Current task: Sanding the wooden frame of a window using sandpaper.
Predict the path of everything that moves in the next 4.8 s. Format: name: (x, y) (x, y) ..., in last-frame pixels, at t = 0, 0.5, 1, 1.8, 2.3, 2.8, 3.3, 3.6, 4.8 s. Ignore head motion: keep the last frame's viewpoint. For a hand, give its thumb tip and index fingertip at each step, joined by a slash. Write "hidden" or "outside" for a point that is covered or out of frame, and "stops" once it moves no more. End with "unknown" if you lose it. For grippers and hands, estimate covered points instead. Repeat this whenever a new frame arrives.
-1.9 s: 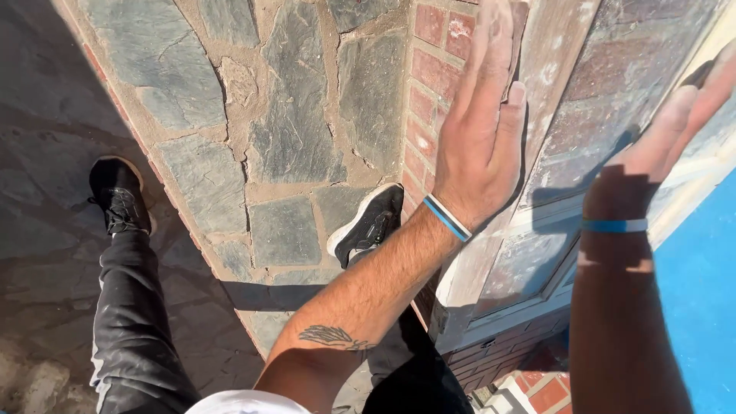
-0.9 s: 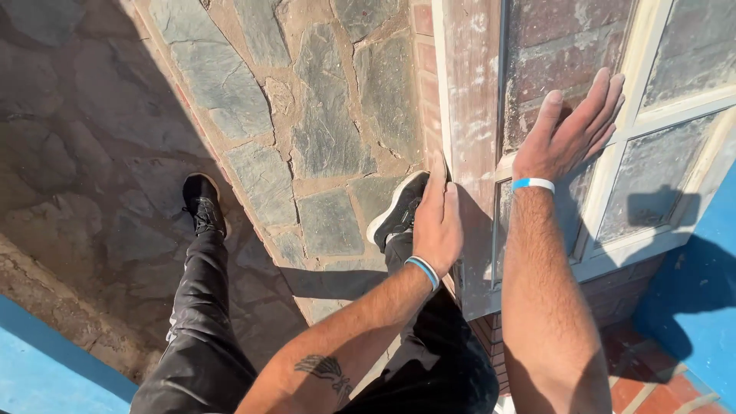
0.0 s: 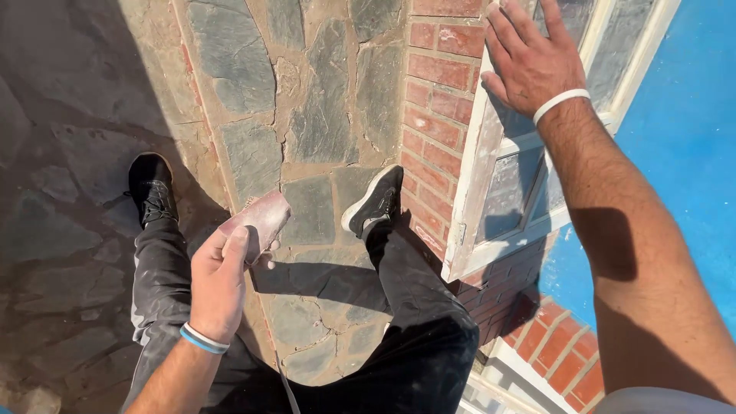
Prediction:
worn reddish sandpaper piece: (258, 223) (204, 240) (293, 223) (308, 252) (320, 261) (334, 229) (332, 231) (314, 224) (332, 235)
left hand: (248, 231)/(269, 220) (198, 259)/(209, 246) (271, 261)/(270, 217) (300, 250)/(304, 231) (317, 248)/(324, 250) (322, 231)/(326, 223) (318, 221)/(328, 201) (305, 200)/(303, 194) (318, 225)/(324, 223)
right hand: (492, 73)/(498, 22) (475, 178)/(461, 147) (288, 242)/(283, 209) (312, 259)/(308, 242) (334, 269)/(325, 245) (351, 249)/(373, 229) (326, 240)/(343, 231) (313, 244)/(323, 222) (346, 241)/(336, 238)

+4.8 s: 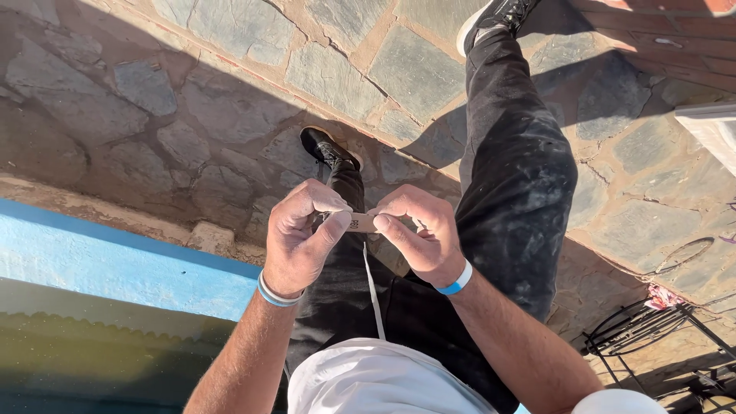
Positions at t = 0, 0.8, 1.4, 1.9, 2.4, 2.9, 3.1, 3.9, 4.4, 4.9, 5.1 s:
worn reddish sandpaper piece: (361, 222) (432, 279) (545, 371) (657, 409) (592, 330) (341, 155) (231, 126) hidden hidden hidden hidden
brown P60 sandpaper piece: hidden hidden hidden hidden (728, 373) (475, 184) (476, 118) outside outside outside (303, 1)
left hand: (345, 218)/(345, 217) (438, 320)/(428, 269) (578, 361)/(566, 369) (727, 406)/(689, 389) (646, 313)/(608, 305) (342, 118)/(351, 125) (222, 104)/(231, 99) outside (308, 2)/outside outside (317, 5)/outside
right hand: (376, 221)/(369, 220) (440, 266)/(435, 232) (605, 341)/(594, 305) outside/(728, 337) (730, 408)/outside (471, 198)/(449, 150) (473, 124)/(461, 103) outside outside outside outside

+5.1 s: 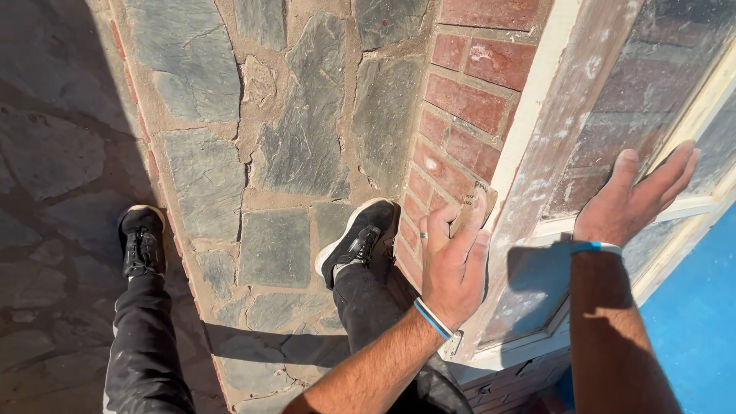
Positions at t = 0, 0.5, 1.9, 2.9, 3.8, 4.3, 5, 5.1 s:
brown P60 sandpaper piece: (481, 207) (498, 173) (513, 123) (531, 107) (511, 132) (484, 218) (497, 169) (477, 231)
left hand: (488, 224)/(483, 183) (489, 214)/(489, 162) (497, 221)/(493, 164) (522, 106)/(504, 116) (501, 149)/(478, 168) (482, 186)/(468, 202) (488, 163)/(477, 176) (479, 197)/(471, 206)
right hand: (629, 157)/(690, 147) (625, 154)/(683, 141) (623, 161)/(680, 145) (623, 158)/(683, 144) (617, 164)/(679, 144) (615, 159)/(677, 141) (612, 165)/(675, 146) (611, 158)/(672, 142)

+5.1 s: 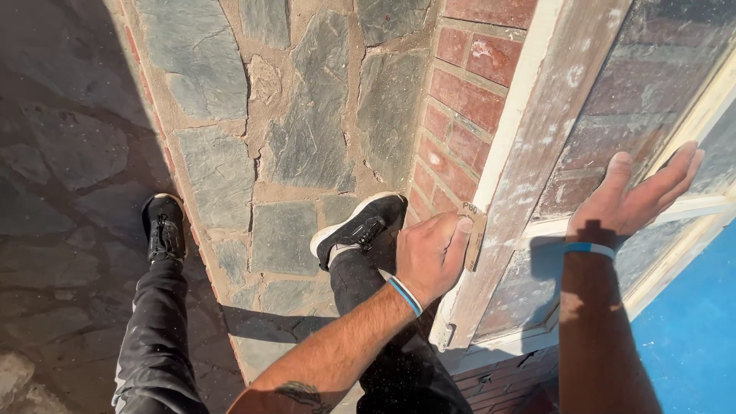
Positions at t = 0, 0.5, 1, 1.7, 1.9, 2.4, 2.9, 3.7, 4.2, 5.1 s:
brown P60 sandpaper piece: (473, 233) (494, 186) (536, 89) (499, 191) (492, 228) (480, 241) (508, 154) (439, 298) (466, 259) (436, 307)
left hand: (476, 201)/(469, 208) (490, 166)/(477, 177) (508, 107)/(494, 122) (486, 192)/(470, 206) (479, 216)/(465, 226) (478, 214)/(468, 220) (494, 147)/(481, 160) (440, 276)/(429, 282) (457, 260)/(442, 269) (439, 294)/(420, 303)
right hand: (625, 159)/(692, 145) (627, 161)/(694, 144) (622, 166)/(687, 152) (621, 166)/(687, 153) (618, 171)/(688, 156) (621, 164)/(688, 152) (619, 169)/(683, 156) (624, 178)/(669, 172) (637, 184)/(632, 161) (638, 175)/(668, 161)

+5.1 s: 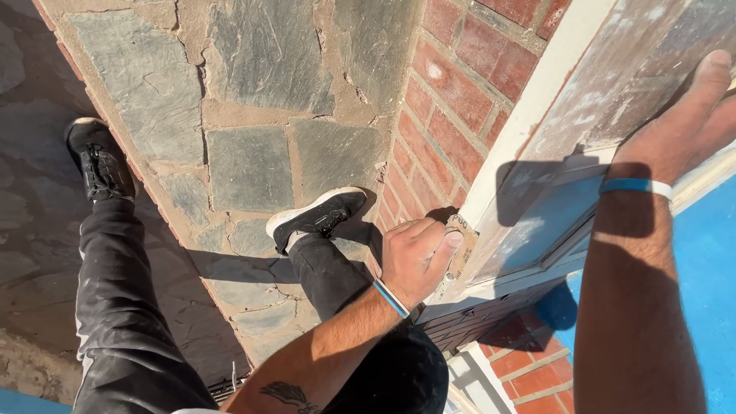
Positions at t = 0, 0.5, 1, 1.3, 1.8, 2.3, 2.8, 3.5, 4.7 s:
brown P60 sandpaper piece: (461, 244) (513, 191) (461, 248) (460, 195) (397, 160) (397, 200) (416, 182) (414, 222) (427, 177)
left hand: (465, 229)/(440, 240) (483, 192)/(460, 206) (462, 224)/(442, 233) (452, 203)/(443, 199) (286, 271)/(284, 273) (268, 263)/(267, 267) (263, 252)/(266, 256) (256, 237)/(264, 237) (265, 236)/(268, 234)
right hand: (711, 80)/outside (711, 93)/(720, 73) (711, 69)/outside (456, 226)/(441, 192) (420, 198)/(391, 182) (418, 202)/(395, 187) (440, 189)/(420, 173) (437, 210)/(420, 193) (446, 232)/(426, 216)

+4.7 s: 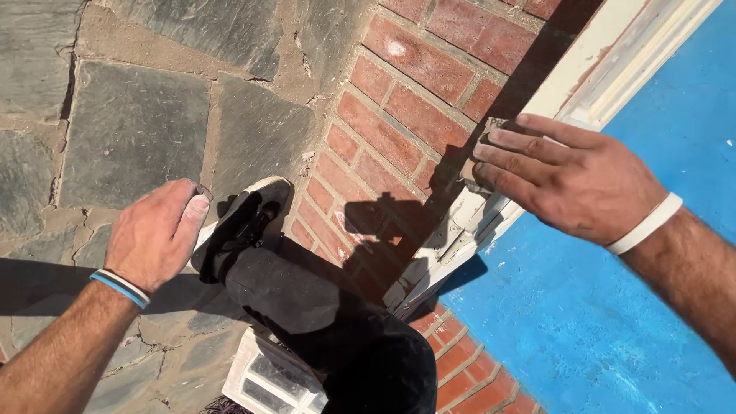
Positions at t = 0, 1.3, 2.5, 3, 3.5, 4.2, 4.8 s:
worn reddish sandpaper piece: (204, 192) (200, 198) (42, 205) hidden hidden hidden hidden
brown P60 sandpaper piece: (485, 149) (478, 199) (463, 143) (515, 106) (500, 186) (559, 64) (565, 14)
left hand: (203, 203)/(198, 202) (197, 205)/(186, 210) (15, 216)/(42, 215) unknown
right hand: (499, 212)/(473, 193) (515, 204)/(485, 186) (498, 157)/(478, 139) (528, 176)/(505, 152) (541, 197)/(510, 185) (603, 92)/(548, 78) (612, 69)/(554, 62)

